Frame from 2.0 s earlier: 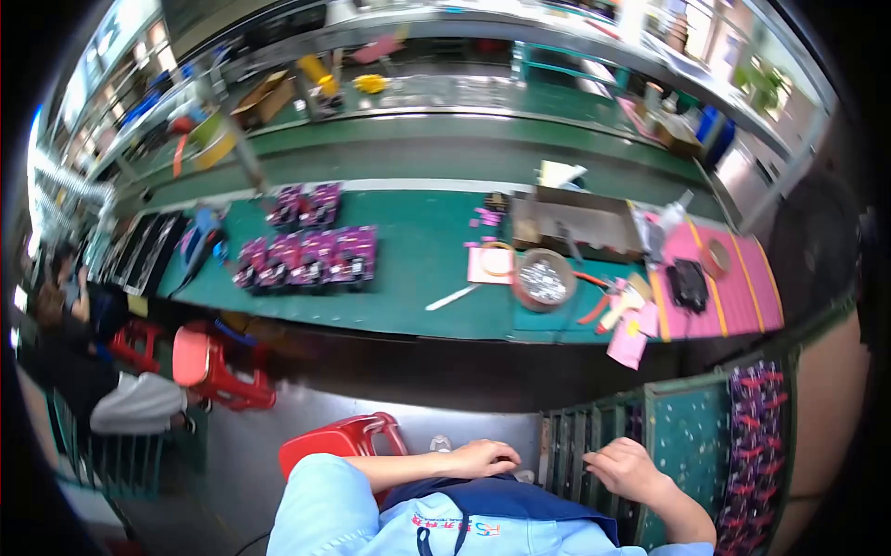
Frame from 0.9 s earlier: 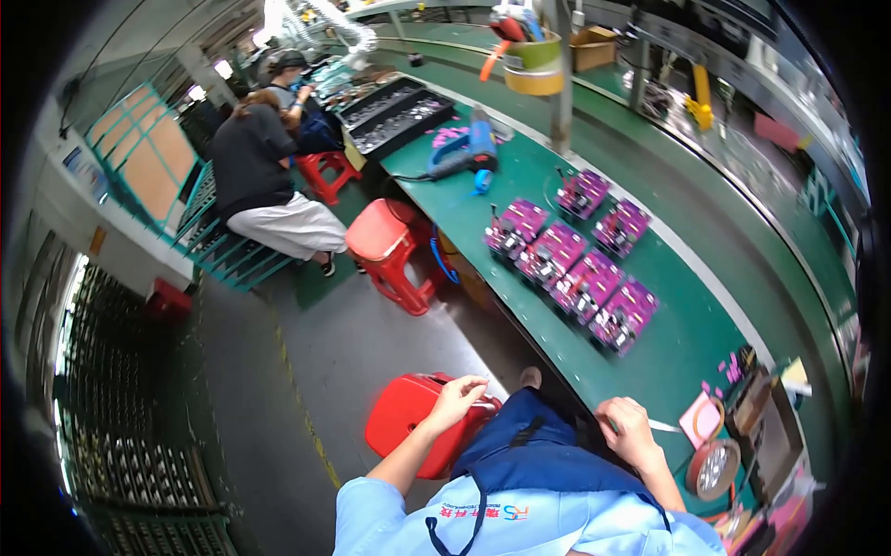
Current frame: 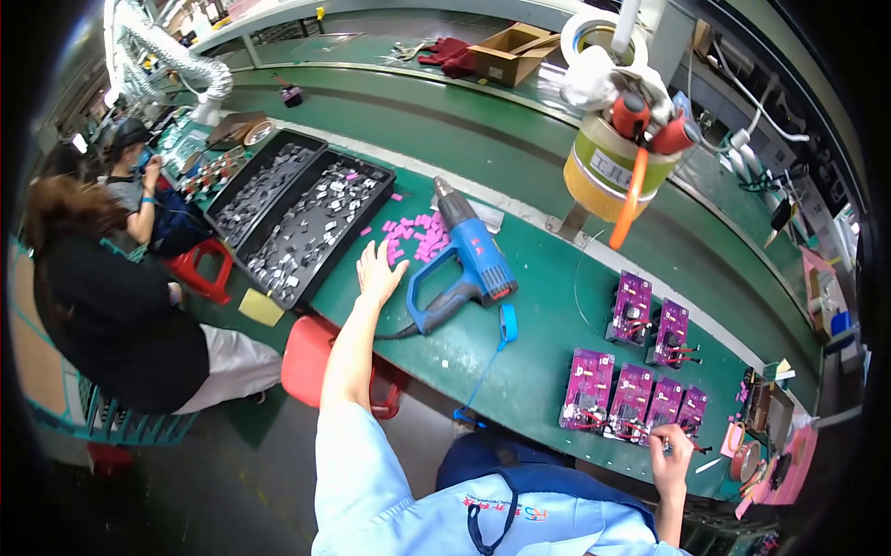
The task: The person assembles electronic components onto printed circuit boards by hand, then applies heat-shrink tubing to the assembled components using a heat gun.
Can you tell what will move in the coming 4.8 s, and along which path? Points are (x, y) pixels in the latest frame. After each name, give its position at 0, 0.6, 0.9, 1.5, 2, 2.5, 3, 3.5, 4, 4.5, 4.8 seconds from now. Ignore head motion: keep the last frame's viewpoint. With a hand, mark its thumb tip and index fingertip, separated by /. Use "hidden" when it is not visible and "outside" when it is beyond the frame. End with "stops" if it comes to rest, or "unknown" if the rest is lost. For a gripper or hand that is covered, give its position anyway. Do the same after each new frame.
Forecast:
handful of pink heat-shrink sleeves: (395, 247) (409, 239) (415, 235) (477, 306) (531, 368) (576, 419) (594, 377) (625, 348) (630, 323) (634, 328) (637, 332)
pink heat-shrink sleeve: hidden hidden hidden hidden hidden (605, 412) (658, 338) (653, 327) hidden hidden hidden
left hand: (406, 265)/(385, 240) (422, 236)/(414, 231) (423, 234)/(414, 237) (500, 288)/(491, 305) (557, 398)/(555, 403) (564, 410)/(567, 412) (588, 356)/(584, 360) (611, 348)/(610, 341) (622, 323)/(622, 315) (632, 326)/(633, 319) (633, 331)/(628, 328)
right hand: (653, 439)/(655, 436) (615, 434)/(618, 431) (619, 430)/(620, 429) (573, 381)/(578, 356) (537, 411)/(545, 389) (609, 421)/(612, 409) (664, 343)/(666, 339) (651, 331)/(652, 321) (641, 328)/(648, 324) (632, 339)/(635, 321) (641, 338)/(644, 318)

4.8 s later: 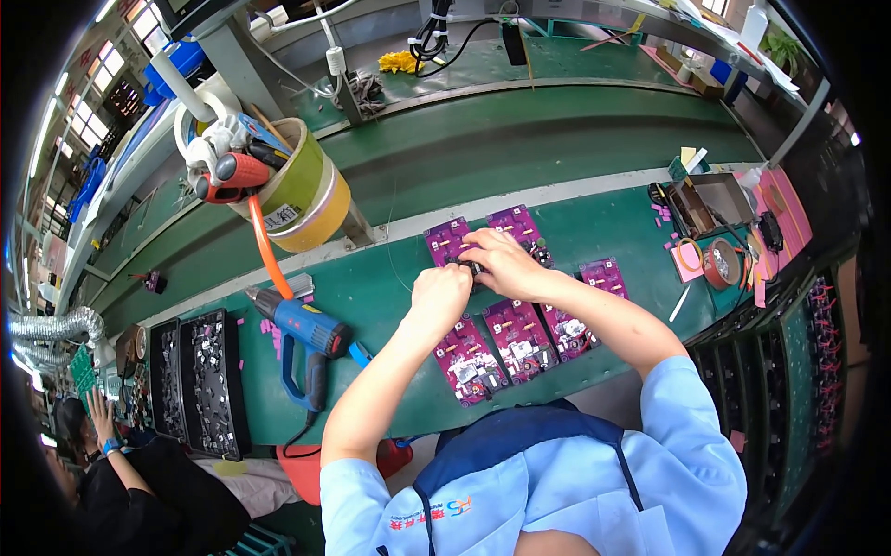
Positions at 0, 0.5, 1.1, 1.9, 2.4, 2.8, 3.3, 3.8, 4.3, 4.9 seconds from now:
handful of pink heat-shrink sleeves: (428, 306) (426, 312) hidden hidden hidden (434, 320) (451, 323) (469, 326) (470, 316) (482, 316)
left hand: (464, 282)/(458, 283) (430, 273)/(444, 265) (482, 313)/(483, 298) (455, 288)/(450, 282) (456, 277)/(454, 270) (433, 283)/(440, 291) (484, 307)/(489, 315) (474, 299)/(483, 315) (482, 311)/(488, 314) (485, 311)/(491, 311)
right hand: (479, 279)/(466, 262) (481, 293)/(471, 268) (522, 318)/(519, 314) (550, 241)/(546, 232) (543, 250)/(547, 245) (538, 243)/(538, 241) (548, 226)/(548, 227) (547, 243)/(549, 240) (548, 254)/(543, 232) (545, 245)/(540, 241)

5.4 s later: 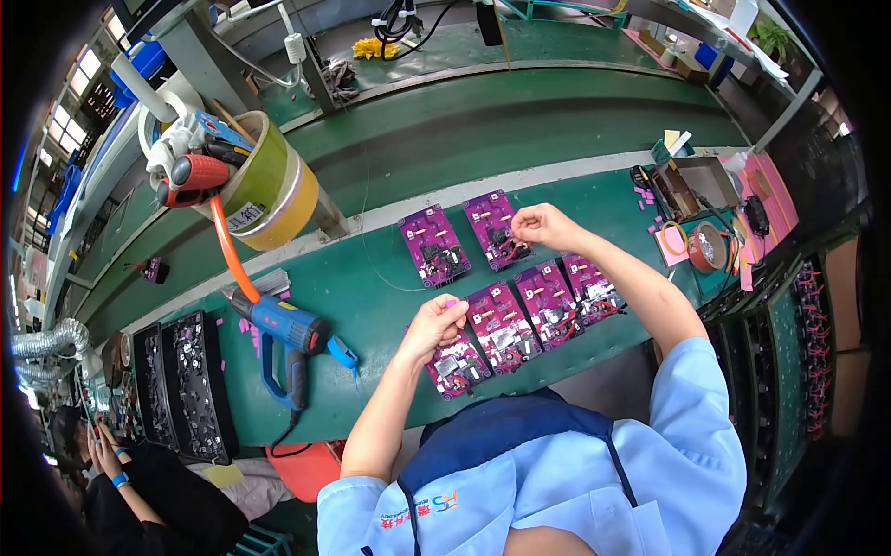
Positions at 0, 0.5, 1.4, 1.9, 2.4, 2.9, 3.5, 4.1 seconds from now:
handful of pink heat-shrink sleeves: (451, 306) (455, 305) (505, 305) (483, 308) (470, 311) (482, 309) (477, 304) (470, 306)
pink heat-shrink sleeve: hidden hidden (513, 300) (542, 258) (541, 238) (528, 241) (522, 246) hidden
left hand: (465, 303)/(460, 310) (469, 305)/(467, 310) (514, 296)/(505, 330) (486, 305)/(495, 311) (469, 292)/(472, 318) (484, 307)/(490, 308) (474, 304)/(484, 301) (476, 308)/(479, 306)
right hand: (519, 239)/(513, 236) (513, 247)/(503, 241) (517, 311)/(515, 300) (545, 259)/(546, 257) (537, 244)/(535, 234) (531, 244)/(532, 236) (522, 255)/(524, 243) (523, 263)/(523, 255)

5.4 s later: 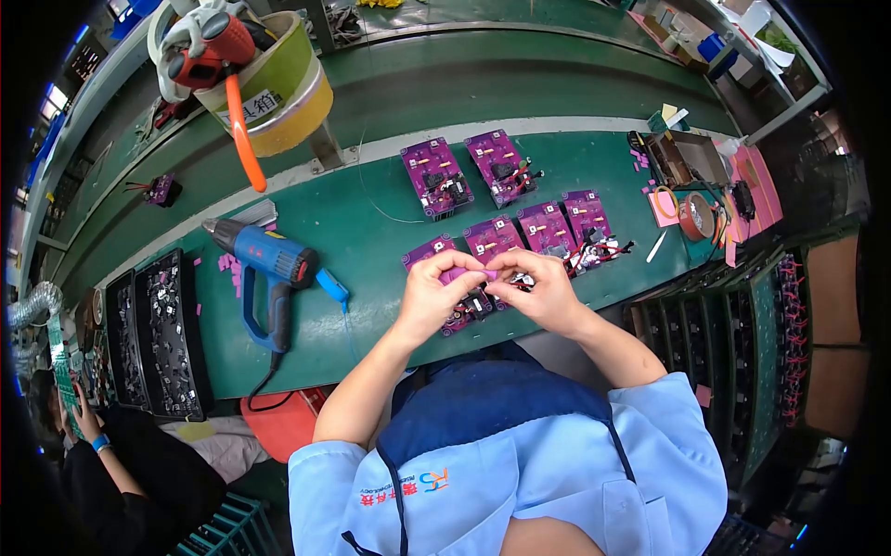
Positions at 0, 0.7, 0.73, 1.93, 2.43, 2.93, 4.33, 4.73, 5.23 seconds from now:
handful of pink heat-shrink sleeves: (454, 275) hidden hidden (432, 376) hidden hidden hidden (447, 336) (403, 347)
pink heat-shrink sleeve: (490, 275) (485, 314) (484, 315) (456, 352) (493, 308) hidden hidden hidden hidden
left hand: (481, 275)/(481, 272) (433, 300)/(443, 289) (435, 302)/(445, 293) (446, 329)/(453, 351) (461, 316)/(458, 299) (469, 319)/(471, 309) (466, 318)/(468, 307) (459, 328)/(458, 322) (415, 312)/(419, 318)
right hand: (490, 285)/(489, 271) (494, 323)/(498, 320) (492, 322)/(497, 319) (469, 354)/(466, 346) (501, 310)/(501, 305) (485, 321)/(480, 315) (483, 331)/(488, 317) (474, 332)/(475, 318) (462, 326)/(467, 316)

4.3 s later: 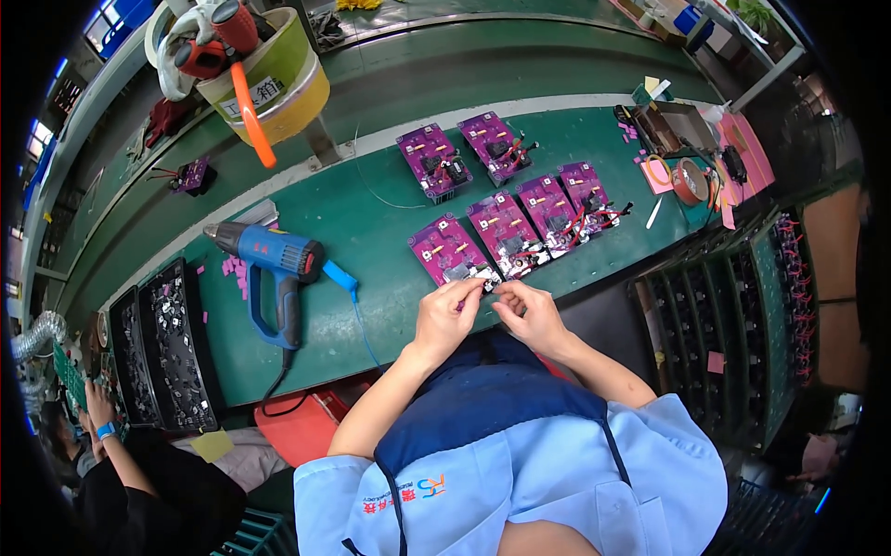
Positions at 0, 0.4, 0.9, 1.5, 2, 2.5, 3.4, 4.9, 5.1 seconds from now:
handful of pink heat-shrink sleeves: hidden (460, 314) (417, 331) (413, 313) (418, 309) (427, 311) (445, 316) hidden (519, 328)
pink heat-shrink sleeve: hidden hidden hidden hidden (416, 328) (481, 321) (565, 254) hidden hidden
left hand: (478, 291)/(479, 281) (471, 305)/(469, 299) (426, 293)/(430, 300) (406, 278)/(414, 282) (403, 285)/(417, 284) (450, 305)/(455, 306) (471, 304)/(469, 306) (548, 287)/(539, 269) (515, 301)/(517, 293)
right hand: (496, 305)/(499, 291) (487, 309)/(486, 295) (474, 304)/(477, 294) (484, 317)/(486, 304) (430, 340)/(424, 330) (490, 325)/(492, 320) (563, 261)/(567, 251) (527, 251)/(504, 247) (559, 265)/(540, 251)

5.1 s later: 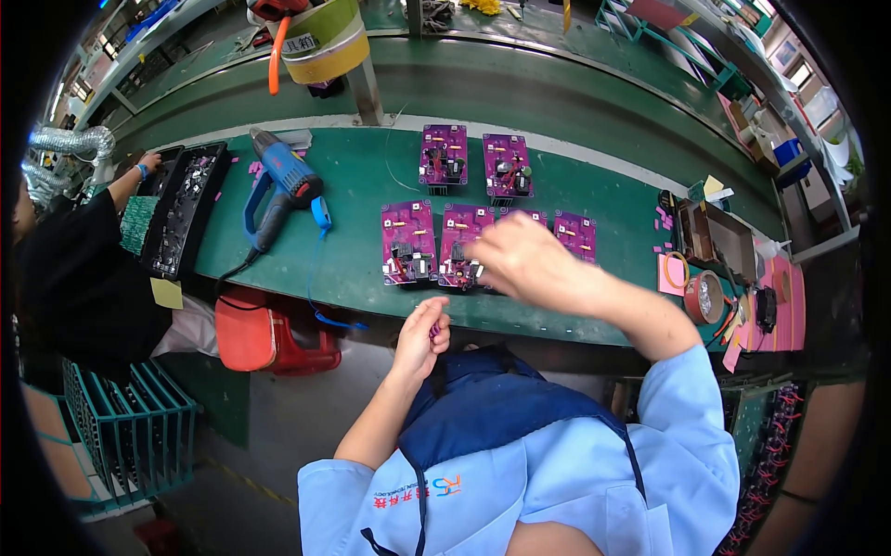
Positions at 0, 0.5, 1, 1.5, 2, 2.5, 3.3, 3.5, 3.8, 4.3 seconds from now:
handful of pink heat-shrink sleeves: (434, 331) (473, 375) (454, 364) (452, 361) (446, 361) (438, 342) (435, 344) (441, 337) stops
left hand: (442, 304)/(451, 300) (503, 348)/(510, 342) (470, 336)/(481, 330) (464, 340)/(476, 344) (461, 347)/(466, 353) (443, 341)/(444, 348) (446, 329)/(450, 338) (455, 319)/(459, 331) (463, 327)/(465, 338) (463, 319)/(461, 331)
right hand: (488, 286)/(471, 260) (493, 358)/(483, 351) (482, 343)/(482, 335) (481, 348)/(483, 341) (481, 348)/(479, 329) (478, 291)/(472, 279) (492, 359)/(497, 350) (464, 336)/(468, 313) (470, 337)/(471, 321) (465, 328)/(469, 314)

